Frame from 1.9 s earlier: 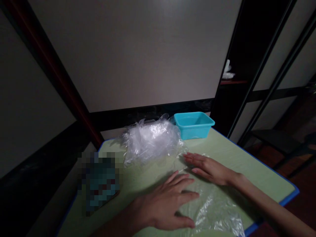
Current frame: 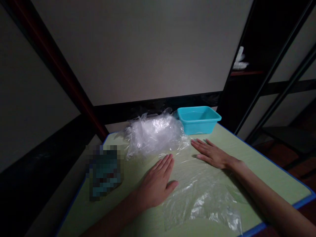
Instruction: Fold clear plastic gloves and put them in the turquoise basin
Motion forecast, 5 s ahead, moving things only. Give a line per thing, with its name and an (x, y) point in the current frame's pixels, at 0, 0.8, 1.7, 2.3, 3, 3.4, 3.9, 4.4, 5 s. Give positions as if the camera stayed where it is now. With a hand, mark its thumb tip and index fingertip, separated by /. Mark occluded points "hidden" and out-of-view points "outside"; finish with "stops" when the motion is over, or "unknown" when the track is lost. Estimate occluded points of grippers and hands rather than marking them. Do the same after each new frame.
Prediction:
clear plastic glove: (201, 188) (197, 181) (199, 179) (198, 180) (196, 178) stops
left hand: (176, 183)/(175, 160) (181, 181)/(181, 158) (210, 177)/(206, 157) (186, 199)/(189, 169) (189, 196)/(189, 167) (212, 192)/(212, 164) (222, 193)/(220, 167) (191, 211)/(196, 177) unknown
right hand: (196, 157)/(190, 143) (204, 143)/(206, 134) (204, 145)/(210, 135) (205, 144)/(210, 136) (220, 155)/(223, 144) (220, 154)/(223, 144) (220, 155)/(223, 144) (220, 154)/(224, 143) (235, 179)/(233, 162)

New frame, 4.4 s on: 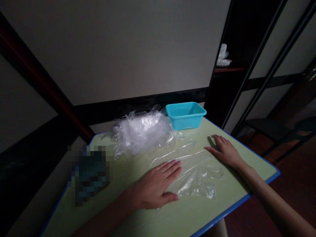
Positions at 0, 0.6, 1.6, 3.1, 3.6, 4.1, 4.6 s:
right hand: (207, 147)/(210, 137) (219, 168)/(218, 153) (221, 165)/(219, 151) (211, 190)/(204, 167) (212, 182)/(208, 165) (214, 178)/(212, 163) (209, 191)/(208, 167)

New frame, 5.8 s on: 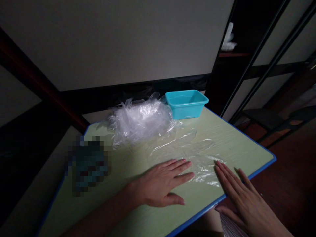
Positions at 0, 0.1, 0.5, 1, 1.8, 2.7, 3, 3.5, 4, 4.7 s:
right hand: (216, 203)/(216, 169) (215, 202)/(215, 169) (217, 205)/(219, 168) (212, 201)/(212, 161) (226, 178)/(210, 161) (222, 181)/(209, 165) (224, 180)/(209, 162) (226, 179)/(210, 161) (229, 180)/(212, 162) (235, 188)/(220, 169)

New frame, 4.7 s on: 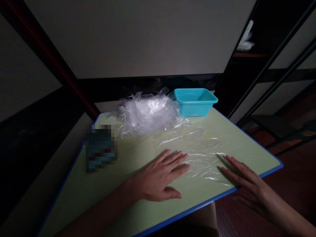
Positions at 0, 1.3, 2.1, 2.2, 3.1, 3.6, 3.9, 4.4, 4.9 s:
clear plastic glove: (192, 157) (188, 158) (190, 158) (190, 157) (186, 159) (186, 158) (184, 157) stops
right hand: (234, 188)/(221, 168) (216, 156)/(209, 146) (215, 199)/(204, 170) (215, 199)/(204, 170) (210, 201)/(199, 171) (211, 150)/(203, 149) (203, 145)/(200, 147) (200, 153)/(198, 154) (200, 156)/(198, 149)

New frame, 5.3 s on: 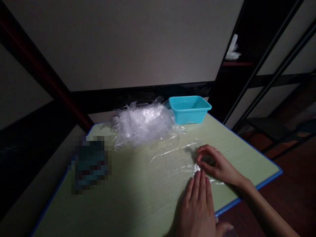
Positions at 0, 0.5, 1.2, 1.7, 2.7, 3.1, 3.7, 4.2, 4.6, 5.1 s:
clear plastic glove: (180, 167) (179, 168) (181, 169) (182, 171) (184, 169) (183, 172) (183, 175) (185, 176) (184, 176) (181, 175)
left hand: (235, 225)/(208, 179) (235, 226)/(208, 179) (223, 217)/(210, 184) (165, 222)/(167, 184) (157, 153)/(158, 155) (161, 154)/(163, 147) (169, 165)/(177, 151) (170, 165)/(177, 157) (169, 166)/(176, 158) (159, 155)/(164, 151)
right hand: (200, 163)/(197, 154) (205, 155)/(204, 155) (200, 158)/(198, 158) (185, 140)/(185, 143) (181, 139)/(182, 142) (180, 139)/(181, 140) (179, 154)/(170, 140) (179, 163)/(169, 149) (179, 167)/(171, 155) (188, 146)/(192, 154)

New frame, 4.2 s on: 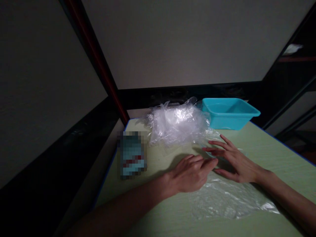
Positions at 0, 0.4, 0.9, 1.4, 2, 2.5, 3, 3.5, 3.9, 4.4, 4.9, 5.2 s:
left hand: (207, 171)/(216, 163) (207, 172)/(215, 165) (193, 158)/(199, 154) (199, 161)/(207, 157) (220, 190)/(216, 167) (220, 194)/(216, 167) unknown
right hand: (216, 170)/(206, 154) (217, 175)/(208, 160) (235, 154)/(236, 164) (230, 151)/(238, 167) (226, 164)/(229, 174) (230, 173)/(234, 175) (249, 158)/(242, 158) (254, 196)/(239, 178) (251, 193)/(238, 177) (251, 204)/(237, 172) (250, 206)/(237, 172) (249, 206)/(235, 173)

